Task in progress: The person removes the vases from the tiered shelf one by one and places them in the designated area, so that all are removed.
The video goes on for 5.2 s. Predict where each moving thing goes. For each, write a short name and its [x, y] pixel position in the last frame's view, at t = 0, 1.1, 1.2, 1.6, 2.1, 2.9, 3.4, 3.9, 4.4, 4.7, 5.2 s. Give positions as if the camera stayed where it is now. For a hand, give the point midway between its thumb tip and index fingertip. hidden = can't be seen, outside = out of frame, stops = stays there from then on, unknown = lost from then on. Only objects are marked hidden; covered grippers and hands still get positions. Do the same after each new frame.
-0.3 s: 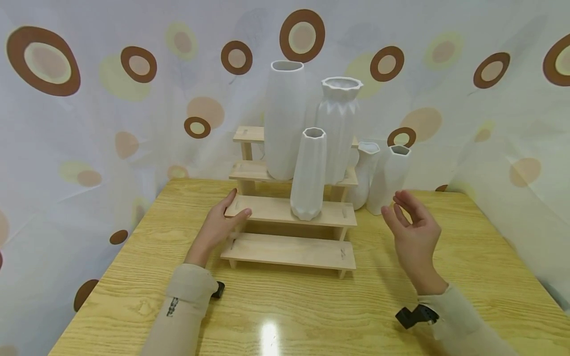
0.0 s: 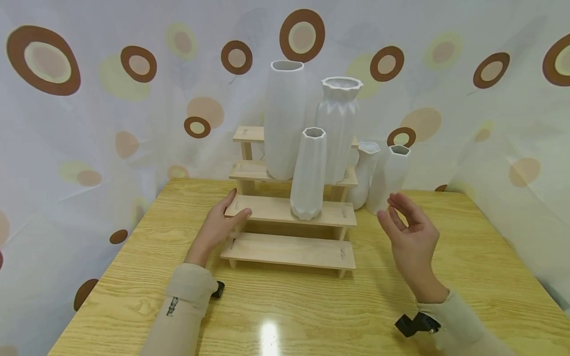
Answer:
right hand: [390, 202] [370, 221] [369, 222] [361, 221] [351, 209] [340, 192] [335, 186] [327, 183] [321, 181] [318, 180] [316, 177]

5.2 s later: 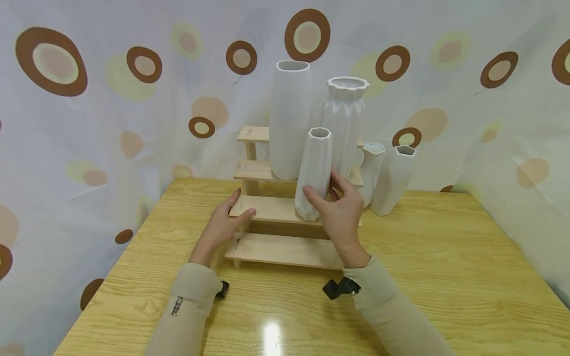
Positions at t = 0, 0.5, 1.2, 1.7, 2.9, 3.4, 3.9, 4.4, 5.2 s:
small tapered white faceted vase: [314, 175] [314, 175] [318, 178] [328, 182] [357, 193] [366, 194] [376, 193] [387, 188] [396, 184]
right hand: [321, 178] [316, 177] [320, 182] [328, 186] [355, 197] [365, 198] [373, 196] [383, 192] [393, 186]

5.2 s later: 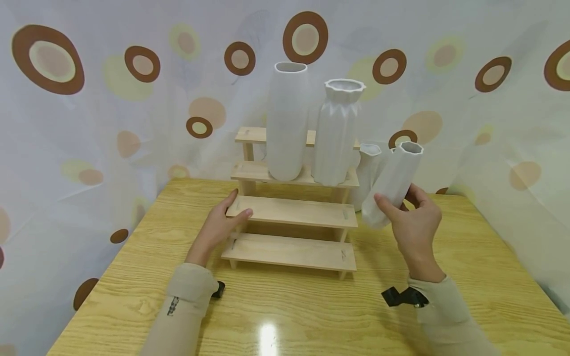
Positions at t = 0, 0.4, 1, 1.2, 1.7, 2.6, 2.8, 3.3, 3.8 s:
small tapered white faceted vase: [392, 186] [388, 187] [380, 189] [376, 191] [371, 191] [367, 192] stops
right hand: [389, 188] [385, 188] [377, 191] [374, 192] [368, 193] [365, 195] stops

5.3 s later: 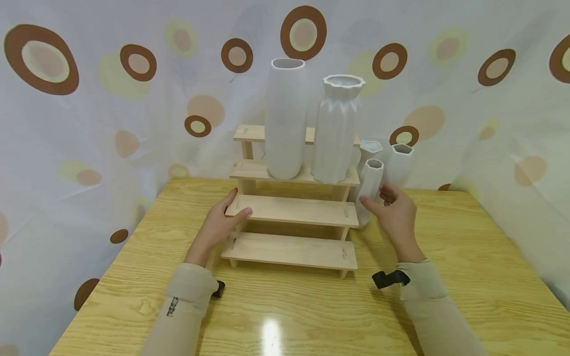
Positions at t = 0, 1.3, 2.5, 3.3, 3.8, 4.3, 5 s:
right hand: [372, 190] [387, 178] [368, 177] [354, 164] [345, 156] [338, 150] [333, 147]

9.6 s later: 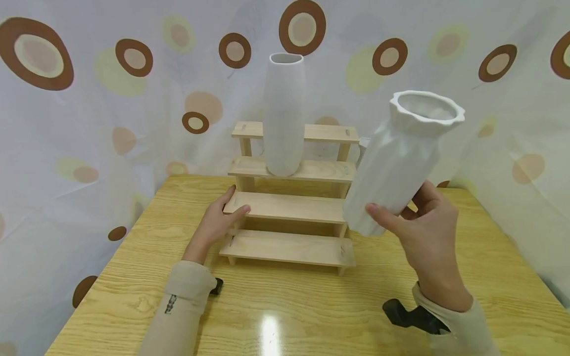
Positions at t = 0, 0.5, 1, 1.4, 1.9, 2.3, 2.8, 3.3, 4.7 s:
wide ribbed white vase with scalloped rim: [398, 164] [419, 163] [433, 163] [435, 164] [433, 165] [430, 169] [426, 173] [421, 176] [406, 188]
right hand: [382, 192] [398, 191] [410, 187] [416, 185] [416, 183] [416, 185] [413, 187] [411, 188] [401, 197]

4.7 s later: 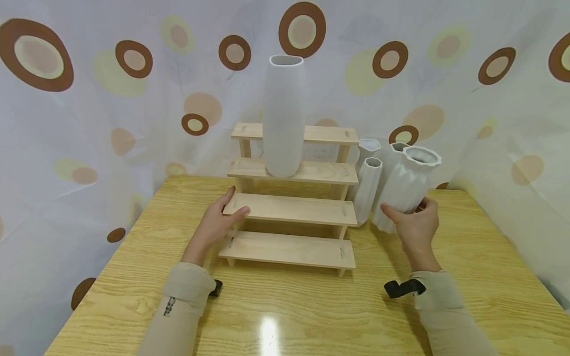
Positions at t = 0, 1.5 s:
wide ribbed white vase with scalloped rim: [405, 190] [398, 199]

